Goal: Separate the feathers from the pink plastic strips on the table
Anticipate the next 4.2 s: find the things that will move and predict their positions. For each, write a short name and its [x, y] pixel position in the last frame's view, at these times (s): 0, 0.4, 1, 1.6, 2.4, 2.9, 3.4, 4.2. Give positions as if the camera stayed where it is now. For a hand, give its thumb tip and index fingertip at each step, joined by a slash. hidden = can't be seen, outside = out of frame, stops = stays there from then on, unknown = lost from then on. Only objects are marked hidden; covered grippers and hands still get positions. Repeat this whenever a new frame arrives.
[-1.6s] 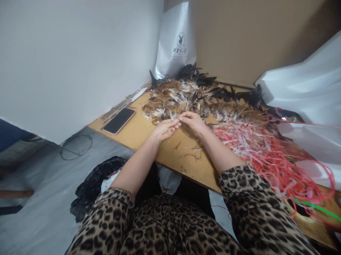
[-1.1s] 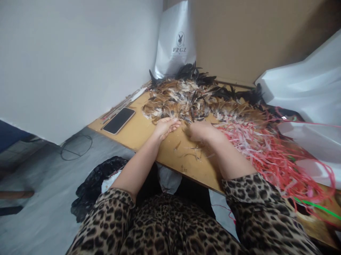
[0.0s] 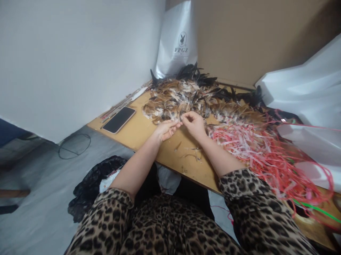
bunch of brown feathers: [175, 115] [176, 114] [177, 113] [183, 112] [188, 115] [184, 115] [186, 116] [181, 113]
left hand: [178, 121]/[179, 121] [179, 120]/[179, 121] [180, 121]/[181, 123] [186, 125]/[185, 129] [186, 125]/[186, 128] [180, 118]/[183, 118] [185, 120]/[188, 118] [181, 119]/[183, 119]
right hand: [182, 117]/[182, 119] [179, 117]/[183, 121] [180, 118]/[183, 119] [183, 121]/[186, 124] [184, 122]/[184, 122] [182, 124]/[183, 116] [185, 123]/[186, 118] [221, 126]/[219, 128]

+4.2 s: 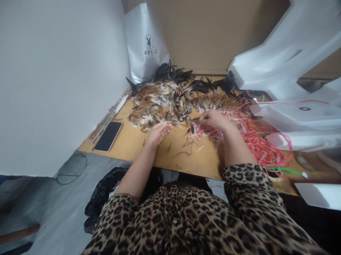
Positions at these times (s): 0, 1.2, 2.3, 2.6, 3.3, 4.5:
bunch of brown feathers: [165, 118] [165, 119] [171, 124] [163, 119] [161, 119] [171, 122]
pink plastic strip: [200, 121] [205, 120] [199, 103] [212, 105] hidden hidden
pale pink plastic strip: hidden hidden hidden [177, 139] [173, 141] [177, 126]
left hand: [166, 124]/[168, 123] [166, 124]/[168, 123] [173, 132]/[175, 132] [166, 126]/[167, 125] [165, 124]/[166, 124] [170, 129]/[172, 129]
right hand: [202, 121]/[201, 122] [208, 120]/[209, 121] [204, 100]/[206, 101] [212, 107]/[213, 108] [179, 137]/[178, 137] [181, 123]/[180, 124]

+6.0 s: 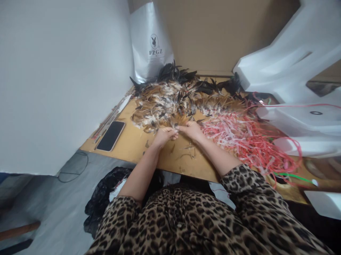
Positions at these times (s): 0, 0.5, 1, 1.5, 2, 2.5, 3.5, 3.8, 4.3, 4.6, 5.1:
bunch of brown feathers: [178, 123] [175, 122] [179, 125] [183, 132] [182, 124] [173, 122] [179, 122] [173, 121] [181, 130] [185, 125] [175, 123]
pale pink plastic strip: [177, 129] [175, 130] [179, 133] [182, 137] [180, 131] [174, 129] [178, 129] [173, 129] [179, 136] [180, 132] [175, 129]
left hand: [178, 131]/[177, 133] [175, 129]/[175, 132] [180, 134]/[179, 137] [186, 143]/[182, 145] [181, 131]/[180, 135] [174, 127]/[175, 131] [177, 129]/[178, 132] [173, 127]/[174, 131] [181, 140]/[179, 145] [180, 133]/[180, 137] [175, 130]/[176, 132]
right hand: [176, 127]/[177, 127] [177, 133]/[179, 132] [182, 128]/[182, 130] [181, 134]/[183, 136] [181, 129]/[183, 132] [178, 130]/[177, 134] [180, 128]/[182, 130] [176, 131]/[176, 133] [179, 134]/[181, 136] [181, 131]/[182, 130] [173, 127]/[178, 129]

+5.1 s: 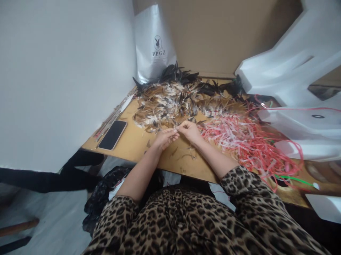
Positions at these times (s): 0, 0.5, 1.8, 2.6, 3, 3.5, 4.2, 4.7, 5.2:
right hand: [175, 128]/[180, 130] [177, 127]/[179, 130] [177, 129]/[182, 129] [176, 131]/[179, 133] [177, 130]/[182, 134] [174, 131]/[176, 134] [179, 132]/[178, 134] [177, 134]/[176, 136] [178, 133]/[174, 134]

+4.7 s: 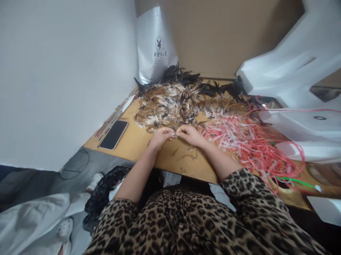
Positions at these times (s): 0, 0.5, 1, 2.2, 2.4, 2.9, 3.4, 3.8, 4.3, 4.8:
right hand: [178, 134]/[177, 136] [178, 133]/[175, 134] [177, 134]/[174, 135] [178, 135]/[176, 136] [177, 135]/[176, 136] [181, 132]/[180, 133] [182, 132]/[181, 132] [180, 130]/[178, 129] [178, 131]/[176, 129] [176, 131]/[175, 127]

